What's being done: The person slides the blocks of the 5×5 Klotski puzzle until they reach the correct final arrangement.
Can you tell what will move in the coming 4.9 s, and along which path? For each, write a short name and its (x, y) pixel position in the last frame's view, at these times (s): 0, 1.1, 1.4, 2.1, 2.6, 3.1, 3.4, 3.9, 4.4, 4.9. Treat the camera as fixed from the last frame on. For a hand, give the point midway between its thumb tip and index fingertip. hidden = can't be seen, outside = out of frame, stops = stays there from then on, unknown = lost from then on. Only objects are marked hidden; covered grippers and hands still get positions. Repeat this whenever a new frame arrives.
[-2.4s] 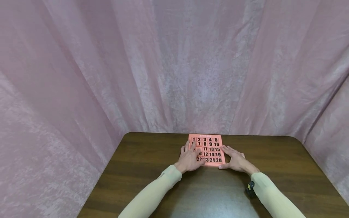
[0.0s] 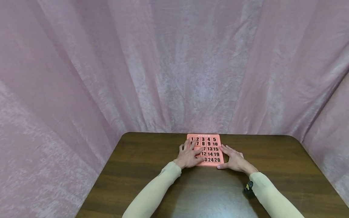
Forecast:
left hand: (202, 152) (204, 152) (200, 152) (202, 156) (200, 153) (197, 157) (197, 157) (198, 158) (202, 158) (200, 154)

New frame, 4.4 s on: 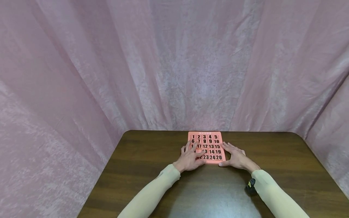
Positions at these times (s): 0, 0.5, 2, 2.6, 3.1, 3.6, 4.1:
left hand: (204, 155) (202, 151) (205, 149) (205, 150) (201, 150) (206, 155) (213, 150)

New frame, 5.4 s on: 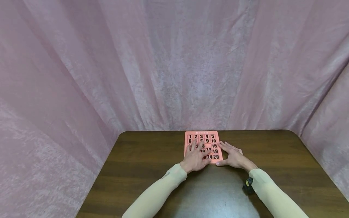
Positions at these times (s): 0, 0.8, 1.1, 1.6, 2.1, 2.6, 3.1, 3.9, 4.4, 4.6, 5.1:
left hand: (209, 154) (203, 152) (201, 154) (207, 154) (194, 154) (200, 147) (201, 149) (203, 157) (203, 161) (202, 159) (200, 150)

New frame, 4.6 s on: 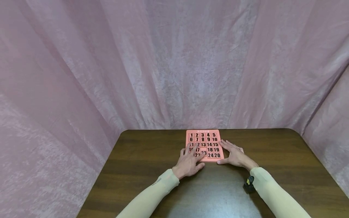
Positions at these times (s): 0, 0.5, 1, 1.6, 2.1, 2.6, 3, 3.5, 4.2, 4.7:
pink number 22 tile: (197, 155) hidden hidden (198, 155) (204, 155) stops
left hand: (203, 158) (201, 148) (203, 146) (197, 156) (203, 156) (196, 150) (196, 152) (196, 158) (192, 151) (192, 154)

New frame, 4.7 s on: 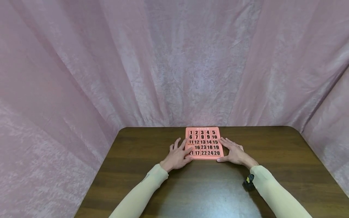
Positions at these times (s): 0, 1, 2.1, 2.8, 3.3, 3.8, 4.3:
pink number 21 tile: (191, 153) (191, 147) stops
left hand: (192, 152) (190, 147) (190, 151) (198, 155) (192, 152) (199, 150) (199, 154)

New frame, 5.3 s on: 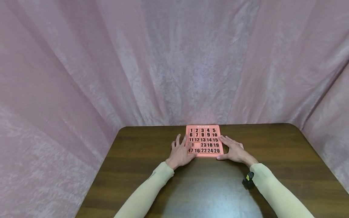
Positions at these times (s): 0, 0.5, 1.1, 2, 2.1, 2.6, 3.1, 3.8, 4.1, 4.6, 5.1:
pink number 21 tile: (191, 145) (197, 145) (197, 145) (197, 145) (197, 145) (197, 145) (197, 145) (197, 145) (197, 147) (197, 151) (197, 151)
left hand: (193, 146) (199, 146) (198, 148) (191, 151) (191, 150) (198, 154) (197, 155) (197, 147) (198, 148) (194, 149) (194, 148)

